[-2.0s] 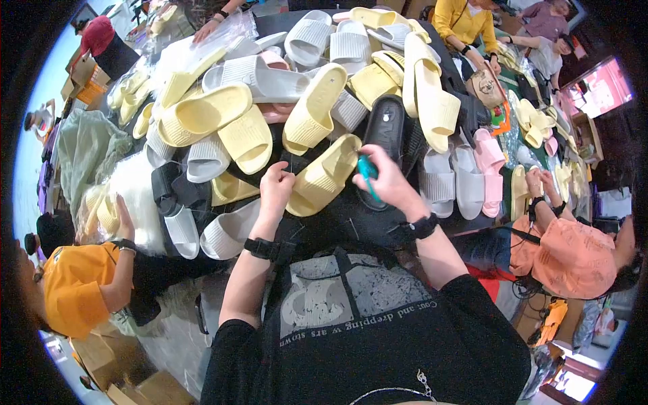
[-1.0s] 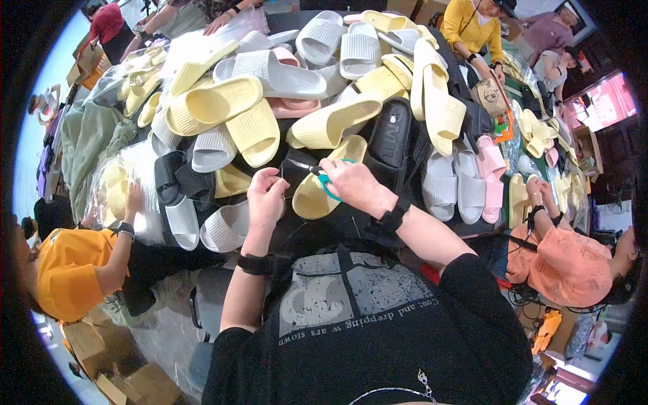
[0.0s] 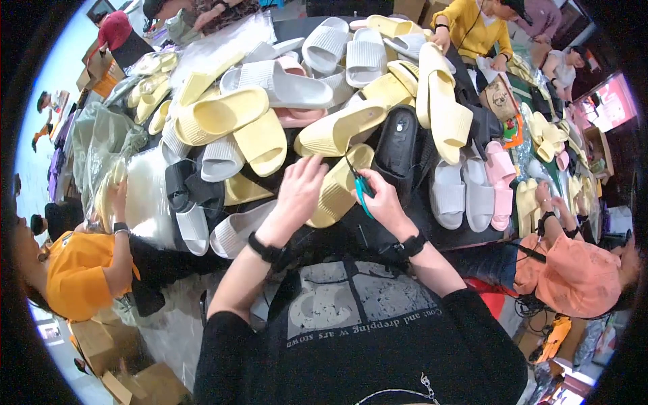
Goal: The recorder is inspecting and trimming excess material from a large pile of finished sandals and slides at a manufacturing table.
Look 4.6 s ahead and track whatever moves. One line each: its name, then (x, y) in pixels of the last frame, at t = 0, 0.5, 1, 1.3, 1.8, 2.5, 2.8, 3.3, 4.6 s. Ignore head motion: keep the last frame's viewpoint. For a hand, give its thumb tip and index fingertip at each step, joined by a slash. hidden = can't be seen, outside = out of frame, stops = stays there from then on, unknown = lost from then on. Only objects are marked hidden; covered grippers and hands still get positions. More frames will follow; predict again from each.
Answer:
teal-handled scissors: (359, 185) (384, 197) (378, 202) (375, 205) (384, 207) (344, 213) (345, 211) (342, 196) (420, 164)
yellow ribbed slide: (339, 187) (339, 187) (339, 187) (341, 189) (339, 167) (289, 187) (302, 192) (315, 207) (299, 206)
yellow ribbed slide: (340, 129) (341, 120) (330, 142) (320, 151) (290, 166) (237, 172) (253, 174) (272, 179) (360, 181)
left hand: (314, 185)/(320, 166) (318, 150)/(319, 149) (318, 173)/(317, 173) (327, 184)/(327, 176) (325, 194)/(319, 191) (255, 207)/(242, 184) (272, 212)/(259, 186) (285, 215)/(281, 191) (290, 223)/(295, 204)
right hand: (353, 192)/(359, 175) (376, 201)/(385, 183) (372, 208)/(380, 188) (368, 212)/(375, 191) (375, 211)/(382, 191) (342, 226)/(347, 193) (343, 220)/(349, 194) (345, 205)/(349, 183) (408, 171)/(416, 147)

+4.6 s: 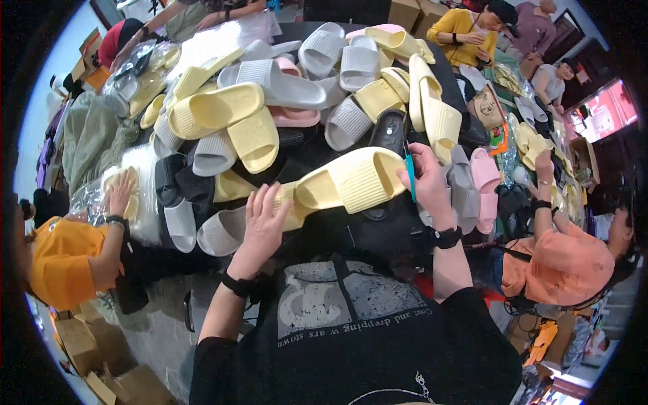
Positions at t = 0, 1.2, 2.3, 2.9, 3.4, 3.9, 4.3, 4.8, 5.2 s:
teal-handled scissors: (409, 165) (475, 140) (460, 112) (457, 128) (381, 176) (345, 218) (326, 226) (320, 222) (318, 219)
yellow ribbed slide: (288, 206) (356, 60) (374, 65) (374, 65) (374, 65) hidden hidden hidden hidden
yellow ribbed slide: (349, 181) (414, 99) (401, 47) stops
grey ribbed slide: (322, 49) (322, 49) (316, 52) (305, 45) (294, 93) (304, 135) (305, 148) stops
grey ribbed slide: (359, 63) hidden (365, 55) (355, 54) (360, 98) (334, 175) (327, 185) stops
left hand: (280, 221)/(286, 201) (282, 163)/(282, 147) (334, 81)/(336, 65) (331, 88)/(328, 78) (326, 107)/(323, 94) (288, 187)/(286, 177) (273, 196)/(273, 191) stops
right hand: (398, 172)/(406, 148) (470, 129)/(474, 126) (456, 101)/(458, 103) (447, 127)/(454, 113) (375, 191)/(369, 165) (339, 224)/(335, 213) (323, 236)/(322, 229) (318, 228)/(317, 230) (316, 222)/(315, 226)

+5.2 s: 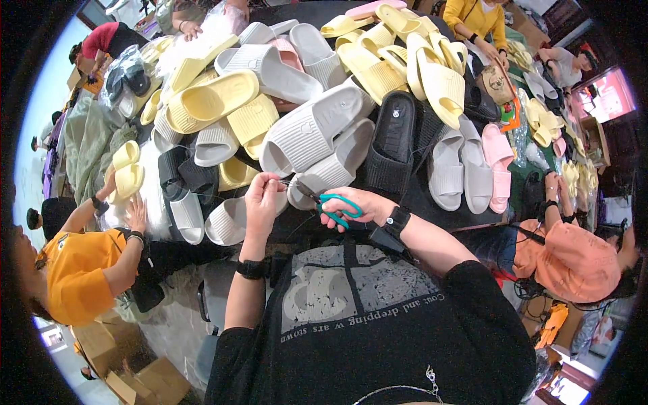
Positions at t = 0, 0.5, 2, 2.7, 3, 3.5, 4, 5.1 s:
teal-handled scissors: (326, 202) (330, 201) (385, 181) (385, 195) (384, 192) (465, 179) hidden (326, 155)
grey ribbed slide: (311, 130) (311, 131) (302, 125) (265, 186) (260, 185) (396, 147) (383, 50) (151, 182)
grey ribbed slide: (332, 165) (333, 165) (343, 165) (340, 188) (336, 194) (343, 186) (442, 178) (237, 148)
left hand: (274, 179)/(277, 178) (267, 183)/(271, 182) (335, 167)/(344, 145) (322, 197)/(318, 193) (323, 200)/(317, 190) (369, 136)/(357, 142) (366, 127)/(388, 101) (206, 215)/(186, 171)
right hand: (324, 206)/(324, 210) (326, 206)/(329, 209) (380, 186)/(374, 176) (380, 197)/(374, 187) (378, 197)/(373, 183) (468, 182)/(457, 151) (493, 197)/(482, 163) (326, 168)/(324, 137)

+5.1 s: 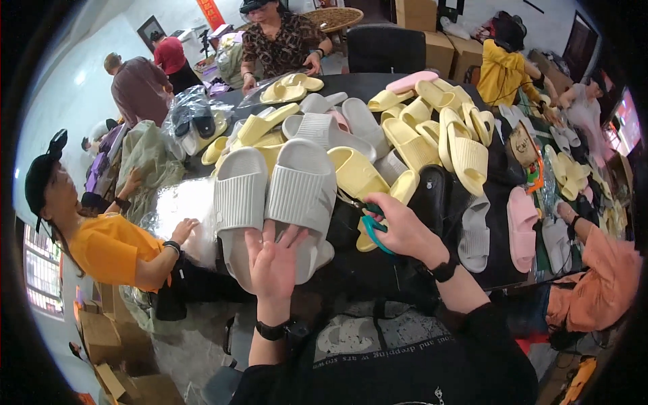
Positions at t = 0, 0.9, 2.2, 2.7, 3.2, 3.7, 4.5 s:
teal-handled scissors: (369, 216) (373, 221) (388, 197) (449, 181) (420, 193) (401, 197) (463, 198)
grey ribbed slide: (241, 208) (299, 222) (318, 205) (373, 193) (370, 211) (362, 211) (410, 192)
grey ribbed slide: (301, 200) (336, 247) (337, 262) (323, 179) (308, 234) (312, 236) (335, 208)
left hand: (269, 246)/(256, 211) (316, 253)/(307, 228) (325, 246)/(319, 227) (322, 248)/(332, 236) (307, 252)/(290, 233) (313, 248)/(301, 230) (283, 237)/(279, 228)
right hand: (368, 226)/(368, 201) (369, 227)/(371, 207) (377, 204)/(384, 182) (436, 185)/(447, 162) (413, 201)/(420, 181) (392, 203)/(396, 186) (456, 194)/(456, 182)

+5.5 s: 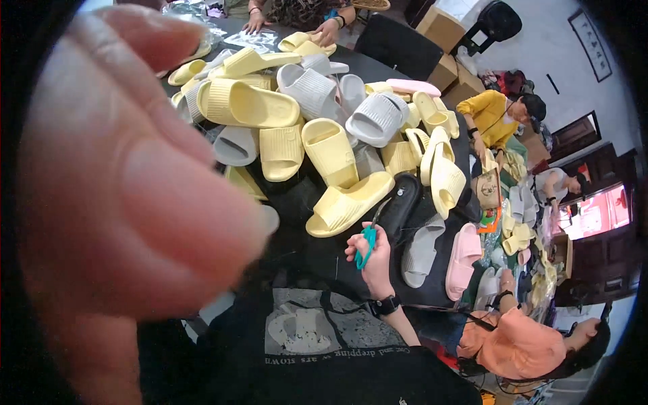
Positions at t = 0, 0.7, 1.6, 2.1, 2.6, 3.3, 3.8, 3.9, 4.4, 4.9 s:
teal-handled scissors: (368, 240) (364, 241) (367, 238) (352, 240) (320, 208) (303, 208) (308, 212) (308, 211) (311, 229) (303, 225)
yellow ribbed slide: (349, 205) (349, 205) (349, 205) (345, 212) (333, 218) (342, 212) (339, 214) stops
left hand: (215, 330)/(129, 82) (237, 276)/(294, 221) (307, 215)/(311, 194) (300, 231)/(304, 224) (285, 237)/(289, 231) (283, 236)/(289, 230) (280, 238)/(288, 233) stops
right hand: (357, 236)/(362, 226) (355, 236)/(361, 225) (355, 238)/(362, 226) (345, 241)/(355, 224) (328, 218)/(329, 198) (314, 214)/(316, 206) (314, 219)/(316, 207) (313, 217)/(316, 205) (313, 233)/(314, 224) (300, 232)/(301, 225)

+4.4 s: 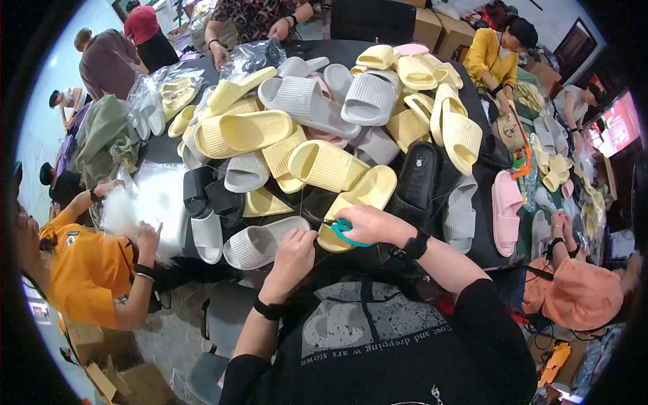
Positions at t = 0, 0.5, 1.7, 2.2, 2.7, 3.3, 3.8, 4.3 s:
teal-handled scissors: (339, 227) (331, 226) (379, 214) (392, 225) (393, 233) (397, 229) (390, 231) (373, 230)
yellow ribbed slide: (357, 207) (357, 207) (369, 209) (359, 213) (353, 207) (298, 209) (273, 169) (284, 181)
yellow ribbed slide: (328, 166) (328, 166) (328, 166) (328, 166) (338, 164) (334, 171) (337, 202) (345, 210)
left hand: (310, 243)/(315, 237) (311, 244)/(315, 239) (338, 240)/(346, 225) (341, 229)/(342, 220) (336, 204)/(334, 192) (323, 191)/(315, 193) (271, 206)/(275, 191) (288, 221)/(285, 202)
right hand: (342, 230)/(341, 221) (329, 232)/(329, 226) (375, 216)/(378, 202) (385, 229)/(392, 213) (384, 232)/(391, 217) (387, 229)/(393, 213) (383, 240)/(390, 208) (373, 236)/(376, 216)

